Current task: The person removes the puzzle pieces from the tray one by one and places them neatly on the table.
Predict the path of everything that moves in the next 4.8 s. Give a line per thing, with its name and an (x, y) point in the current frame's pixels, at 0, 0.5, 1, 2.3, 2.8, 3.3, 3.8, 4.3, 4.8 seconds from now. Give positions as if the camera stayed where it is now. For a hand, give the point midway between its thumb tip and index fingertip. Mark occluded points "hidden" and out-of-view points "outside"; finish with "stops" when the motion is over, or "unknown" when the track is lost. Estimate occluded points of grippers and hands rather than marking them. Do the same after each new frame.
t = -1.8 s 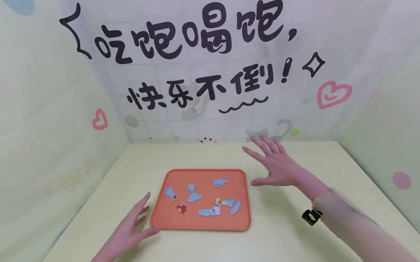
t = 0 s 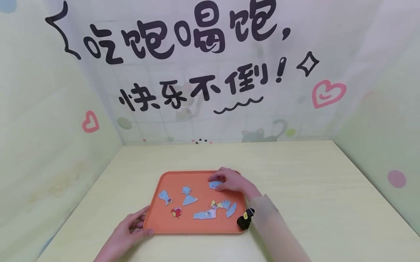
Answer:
small blue puzzle piece: (215, 185) (214, 185) (213, 182) (248, 163) stops
right hand: (205, 184) (205, 184) (203, 181) (239, 163) (240, 164) (240, 165) (236, 161) (218, 181) (215, 200)

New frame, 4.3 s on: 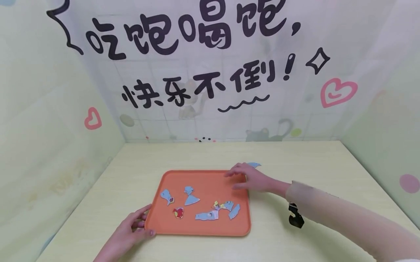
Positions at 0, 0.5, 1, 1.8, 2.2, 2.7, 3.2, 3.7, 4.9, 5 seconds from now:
blue and yellow puzzle piece: (224, 206) (224, 206) (223, 205) (225, 200) (229, 189) (245, 171) (262, 162) (270, 162) (272, 165) (272, 165)
right hand: (221, 181) (218, 201) (219, 205) (221, 200) (226, 190) (241, 174) (258, 163) (266, 163) stops

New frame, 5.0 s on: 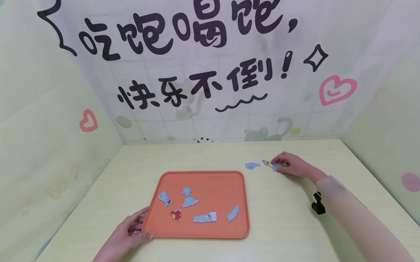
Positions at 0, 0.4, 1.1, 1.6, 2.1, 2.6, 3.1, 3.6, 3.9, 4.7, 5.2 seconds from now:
narrow blue puzzle piece: (234, 213) (234, 213) (234, 213) (234, 213) (234, 213) (234, 213) (233, 213) (233, 214) (233, 214) (239, 199) (254, 180)
right hand: (266, 166) (266, 166) (253, 161) (231, 175) (221, 198) (221, 213) (223, 214) (225, 215) (223, 215) (231, 201) (245, 181)

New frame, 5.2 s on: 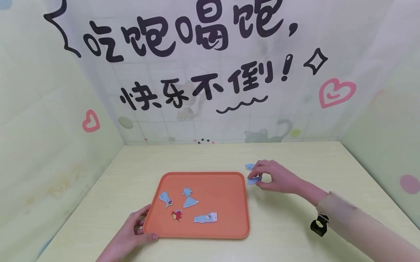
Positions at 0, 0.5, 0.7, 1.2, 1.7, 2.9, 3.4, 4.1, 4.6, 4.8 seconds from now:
narrow blue puzzle piece: (254, 180) (271, 171) (276, 167) (287, 162) (292, 161) (293, 164) stops
right hand: (245, 182) (262, 170) (267, 168) (278, 163) (283, 162) (285, 164) (282, 166) (281, 166) (278, 164) (269, 159)

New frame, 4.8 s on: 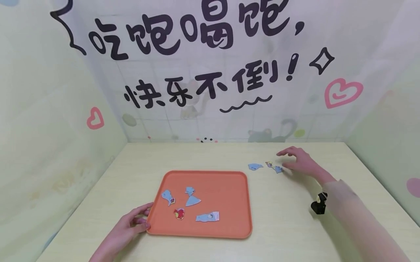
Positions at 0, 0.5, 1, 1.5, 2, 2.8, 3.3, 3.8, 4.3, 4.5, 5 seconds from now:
long blue and pink puzzle piece: (208, 217) (208, 217) (208, 217) (208, 217) (208, 217) (209, 216) (214, 209) (228, 191) (256, 174) (264, 168) (285, 160)
right hand: (273, 160) (243, 160) (216, 181) (206, 205) (205, 216) (208, 216) (212, 208) (227, 189) (253, 173) (261, 169) (281, 161)

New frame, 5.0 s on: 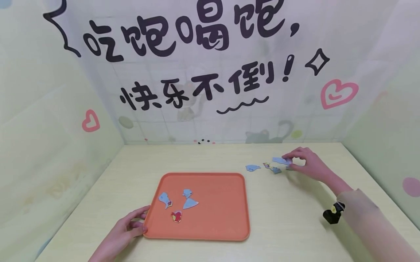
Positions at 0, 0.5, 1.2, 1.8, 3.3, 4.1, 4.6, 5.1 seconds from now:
long blue and pink puzzle piece: (282, 161) (302, 159) (313, 167) stops
right hand: (278, 161) (297, 159) (308, 166) (308, 167) (307, 167) (288, 155) (241, 147) (200, 154)

